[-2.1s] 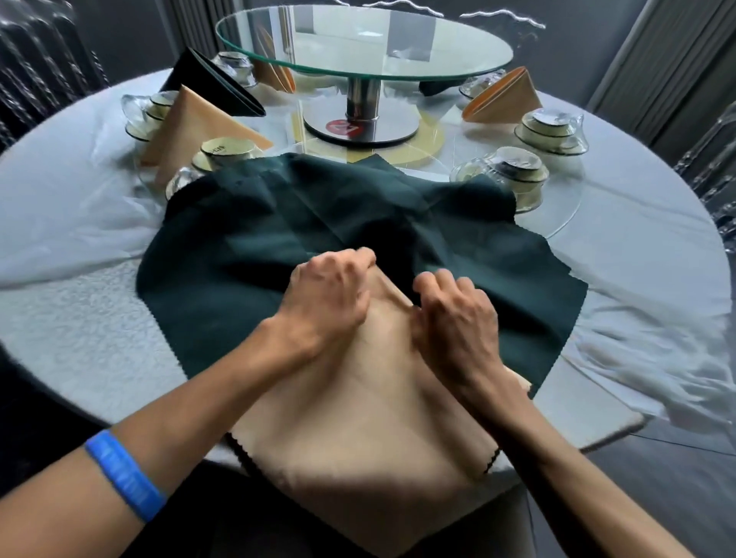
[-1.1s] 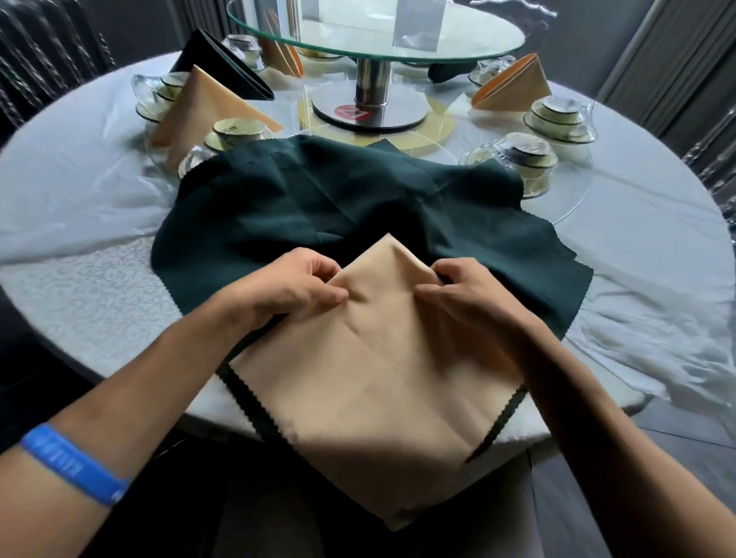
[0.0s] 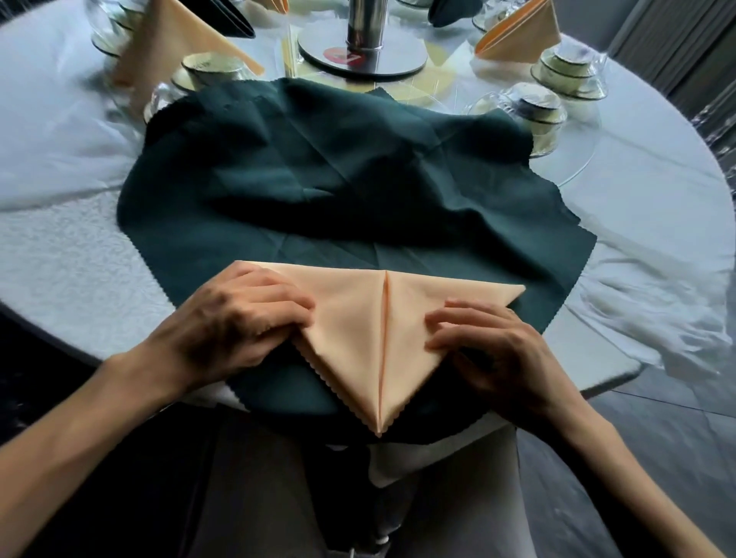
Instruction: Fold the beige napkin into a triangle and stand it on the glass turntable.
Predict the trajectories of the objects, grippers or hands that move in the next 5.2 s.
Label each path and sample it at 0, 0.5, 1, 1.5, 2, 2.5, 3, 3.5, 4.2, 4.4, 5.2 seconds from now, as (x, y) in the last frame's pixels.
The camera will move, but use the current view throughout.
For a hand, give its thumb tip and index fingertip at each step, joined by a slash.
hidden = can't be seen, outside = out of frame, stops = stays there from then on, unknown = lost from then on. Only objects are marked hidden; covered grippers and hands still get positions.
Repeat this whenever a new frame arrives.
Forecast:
beige napkin: (379, 334) (382, 334) (373, 333) (386, 338) (391, 325) (385, 305) (389, 319) (395, 311) (394, 315) (392, 318) (378, 318)
left hand: (297, 323)/(308, 324) (387, 275)/(370, 267) (289, 253)/(264, 268) (374, 309)/(367, 285) (395, 374)/(383, 316) (375, 362)/(382, 292) (369, 293)/(405, 302) (387, 266)/(441, 270) (367, 336)/(365, 290) (330, 364)/(334, 338) (358, 314)/(369, 278)
right hand: (449, 353)/(429, 347) (396, 268)/(404, 274) (399, 261)/(421, 280) (386, 252)/(426, 286) (398, 250)/(420, 266) (384, 348)/(385, 308) (359, 386)/(373, 330) (380, 355)/(424, 271) (435, 333)/(438, 284) (470, 366)/(459, 323) (402, 322)/(408, 287)

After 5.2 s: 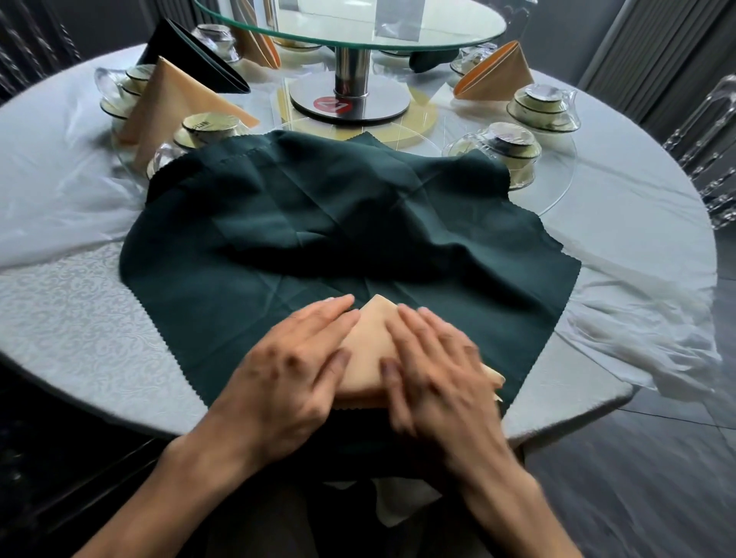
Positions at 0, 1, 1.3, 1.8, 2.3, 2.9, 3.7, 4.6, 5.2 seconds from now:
beige napkin: (370, 354) (428, 385) hidden hidden (400, 295) (377, 294) (382, 287) (538, 153) (305, 120)
dark green napkin: (351, 259) (351, 259) (351, 259) (351, 259) (351, 259) (351, 259) (363, 259) (355, 323) (355, 345)
left hand: (350, 353)/(361, 316) (375, 356)/(362, 345) (429, 382)/(434, 342) (381, 360)/(400, 308) (340, 373)/(337, 364) (342, 376)/(365, 357) (321, 138)/(324, 132) (315, 221)/(335, 183) (308, 261)/(309, 217)
right hand: (393, 358)/(398, 322) (443, 384)/(456, 345) (420, 346)/(418, 323) (460, 302)/(436, 299) (431, 339)/(425, 311) (386, 320)/(384, 268) (400, 329)/(420, 309) (539, 262)/(518, 245) (363, 179)/(366, 166)

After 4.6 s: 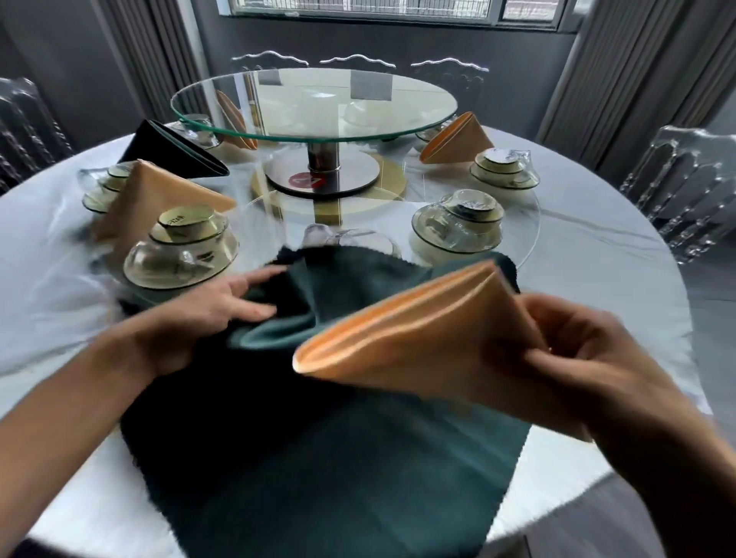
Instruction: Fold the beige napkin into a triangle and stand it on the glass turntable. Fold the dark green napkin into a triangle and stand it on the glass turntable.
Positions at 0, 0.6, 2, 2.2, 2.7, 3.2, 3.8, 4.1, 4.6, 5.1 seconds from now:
beige napkin: (443, 345) (313, 272) (260, 251) (144, 216) stops
dark green napkin: (333, 414) (335, 438) (330, 428) (330, 428) (330, 428) (330, 428) (330, 428) (324, 430) (351, 442) (346, 429)
left hand: (284, 317)/(303, 275) (275, 367)/(278, 312) (223, 304)/(216, 278) (266, 328)/(257, 319) (263, 328)/(251, 309) (278, 327)/(281, 300) (291, 331)/(283, 308) (262, 313)/(260, 303) (245, 460)/(246, 398) (237, 402)/(247, 349)
right hand: (500, 362)/(478, 343) (328, 272)/(331, 258) (267, 303)/(287, 304) (316, 308)/(331, 321) (417, 307)/(430, 290) (353, 335)/(374, 321) (363, 362)/(371, 333) (376, 379)/(388, 381) (463, 392)/(465, 393) (427, 328)/(435, 335)

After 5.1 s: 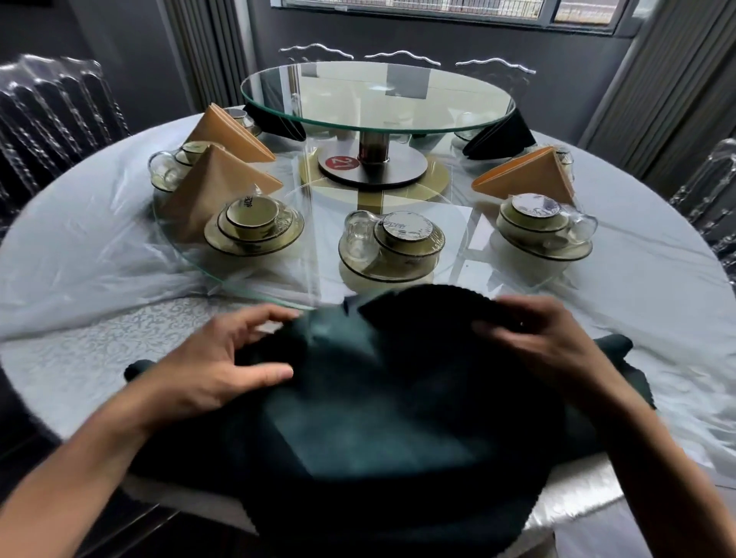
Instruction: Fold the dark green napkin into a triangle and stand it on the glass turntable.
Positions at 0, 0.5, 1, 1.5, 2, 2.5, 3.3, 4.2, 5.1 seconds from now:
dark green napkin: (385, 408) (378, 342) (369, 354) (369, 354) (372, 358) (383, 366) (387, 398) (375, 358) (381, 365)
dark green napkin: hidden (374, 183) (302, 257) stops
left hand: (297, 369)/(309, 320) (336, 212)/(336, 181) (298, 499)/(302, 471) (273, 535)/(308, 489) (276, 453)/(288, 459) (287, 348)/(289, 370) (335, 398)/(322, 389) (349, 453)/(344, 396) (352, 445)/(343, 400)
right hand: (476, 319)/(484, 326) (459, 176)/(465, 152) (433, 447)/(421, 424) (479, 545)/(437, 469) (491, 557)/(460, 466) (520, 421)/(506, 425) (463, 393)/(471, 384) (487, 438)/(454, 393) (513, 436)/(501, 373)

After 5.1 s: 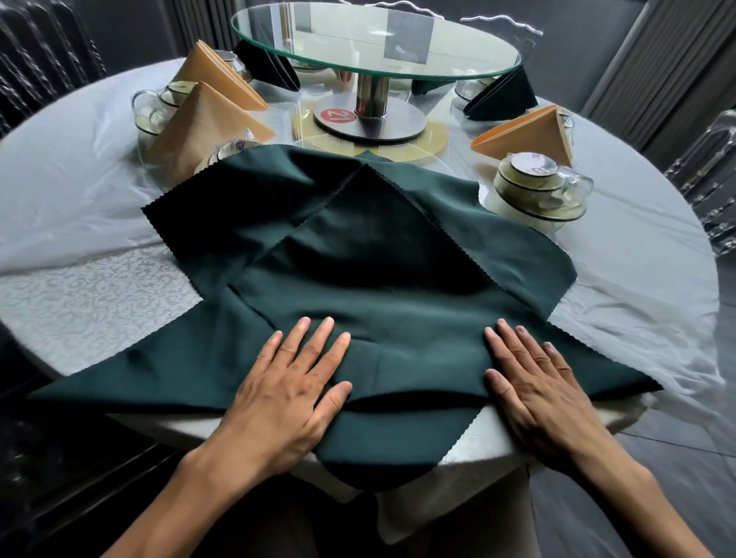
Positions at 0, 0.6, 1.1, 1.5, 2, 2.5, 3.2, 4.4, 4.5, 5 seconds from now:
dark green napkin: (374, 311) (365, 305) (371, 310) (372, 312) (361, 313) (355, 315) (386, 333) (368, 339) (368, 340) (367, 348)
left hand: (343, 383)/(336, 345) (345, 393)/(348, 340) (353, 391)/(349, 340) (340, 397)/(342, 334) (67, 411)/(123, 369) (51, 251)/(90, 233) (308, 236)/(301, 216) (226, 321)/(215, 310) (219, 322)/(209, 310) (253, 412)/(240, 349)
right hand: (498, 375)/(490, 321) (381, 380)/(394, 344) (475, 373)/(489, 334) (381, 375)/(401, 341) (375, 374)/(397, 337) (305, 417)/(306, 396) (312, 428)/(321, 378) (341, 488)/(324, 405) (347, 489)/(329, 407) (354, 484)/(331, 406)

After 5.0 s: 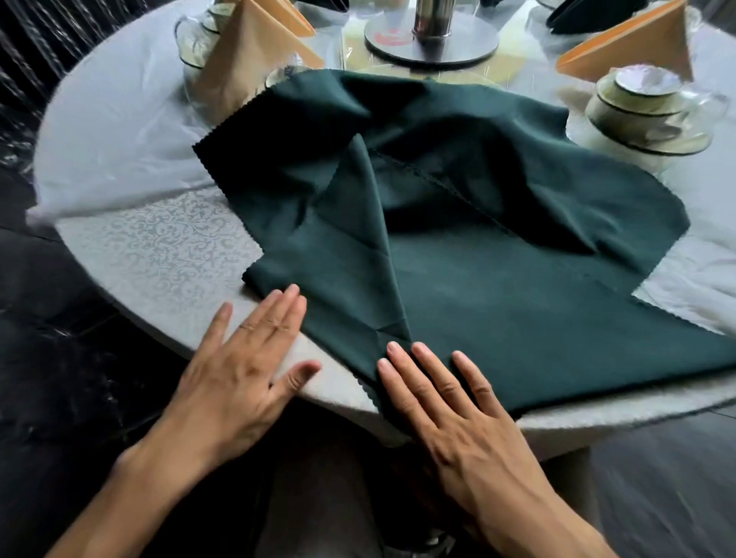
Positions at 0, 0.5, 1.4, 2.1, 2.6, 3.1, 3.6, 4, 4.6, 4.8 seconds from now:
dark green napkin: (431, 299) (420, 290) (443, 290) (394, 269) (391, 262) (396, 255) (393, 265) (398, 255) (451, 315) (441, 331)
left hand: (313, 359)/(296, 295) (391, 361)/(375, 315) (441, 411)/(381, 325) (438, 426)/(416, 329) (442, 417)/(420, 337) (434, 395)/(419, 341) (427, 407)/(422, 337) (384, 364)/(434, 325) (464, 190)/(474, 199) (452, 236)/(459, 244)
right hand: (413, 437)/(391, 359) (414, 455)/(388, 369) outside/(732, 261) (391, 158)/(395, 160) (409, 169)/(411, 132) (432, 316)/(425, 279) (513, 288)/(499, 238) (495, 327)/(467, 285) (563, 274)/(560, 281) (517, 276)/(522, 279)

